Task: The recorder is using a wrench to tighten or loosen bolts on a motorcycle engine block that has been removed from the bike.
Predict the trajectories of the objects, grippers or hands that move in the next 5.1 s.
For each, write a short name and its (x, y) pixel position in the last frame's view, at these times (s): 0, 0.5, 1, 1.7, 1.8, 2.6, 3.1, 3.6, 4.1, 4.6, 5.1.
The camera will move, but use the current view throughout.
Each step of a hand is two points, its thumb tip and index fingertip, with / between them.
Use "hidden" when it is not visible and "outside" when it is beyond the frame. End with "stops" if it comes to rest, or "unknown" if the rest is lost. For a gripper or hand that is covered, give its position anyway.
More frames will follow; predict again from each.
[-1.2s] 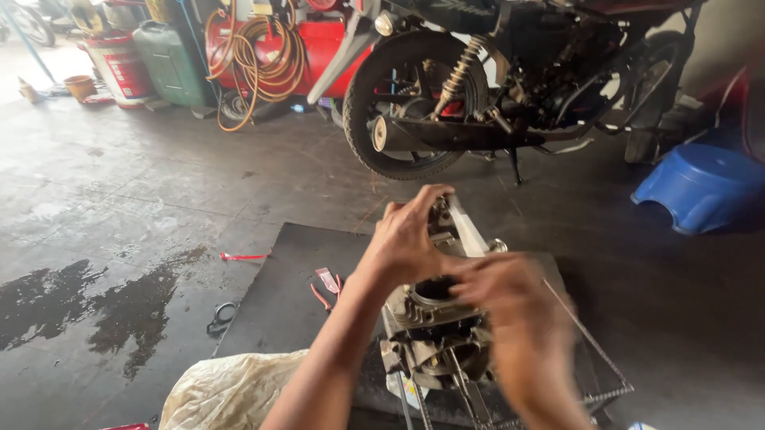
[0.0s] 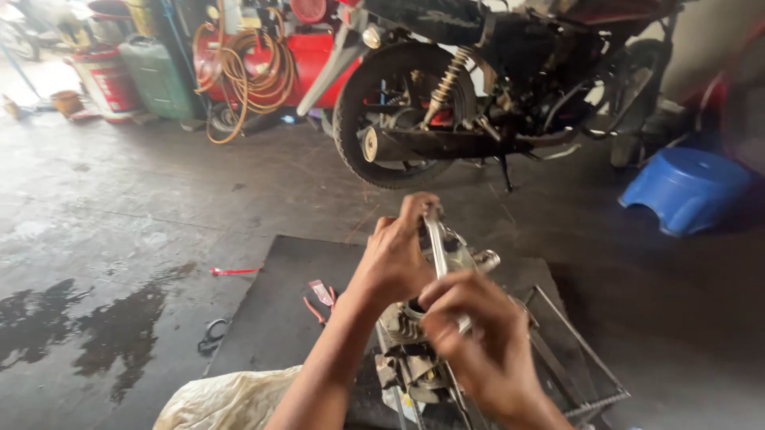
silver ring wrench: (443, 270) (442, 277) (514, 245) (474, 261) (494, 255) (526, 221) (525, 238) (495, 261) (472, 266) (452, 273) (543, 234)
left hand: (465, 285)/(434, 200) (465, 286)/(434, 206) (469, 292)/(437, 206) (465, 294)/(436, 204) (469, 296)/(436, 201) (474, 293)/(437, 204) (475, 292)/(436, 205) (471, 296)/(440, 202) (465, 290)/(443, 203) (465, 285)/(444, 207) (483, 291)/(448, 205)
right hand: (475, 296)/(460, 312) (469, 299)/(455, 318) (585, 253)/(540, 261) (528, 282)/(497, 303) (554, 271)/(515, 297) (633, 218)/(579, 222) (609, 237)/(560, 259) (520, 286)/(495, 311) (485, 309)/(475, 324) (455, 320)/(440, 320) (632, 225)/(583, 219)

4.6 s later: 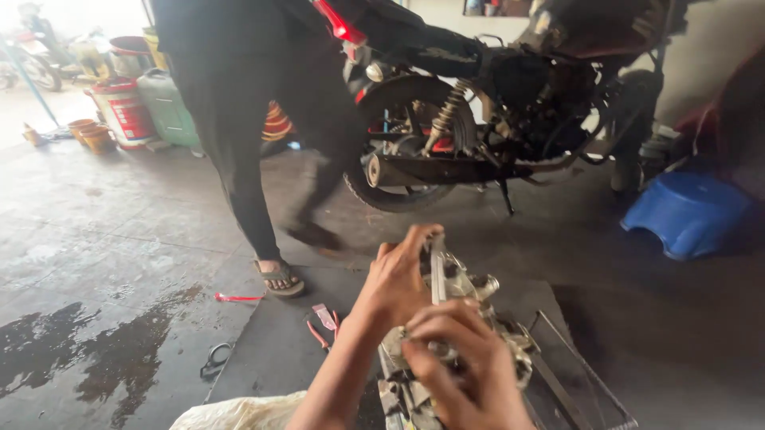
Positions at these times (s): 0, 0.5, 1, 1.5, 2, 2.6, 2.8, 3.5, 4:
silver ring wrench: (440, 294) (526, 253) (451, 287) (447, 280) (460, 278) (464, 274) (498, 255) (527, 238) (490, 275)
left hand: (454, 304)/(433, 229) (471, 310)/(436, 226) (456, 307)/(433, 227) (462, 301)/(436, 227) (465, 297)/(435, 225) (462, 301)/(438, 225) (467, 305)/(436, 223) (470, 307)/(433, 224) (462, 302)/(434, 226)
right hand: (443, 340)/(429, 340) (609, 244)/(563, 238) (446, 337)/(449, 343) (453, 309)/(454, 323) (487, 289)/(477, 293) (491, 294)/(469, 304) (516, 271)/(503, 280) (557, 233)/(529, 233) (502, 273)/(487, 261)

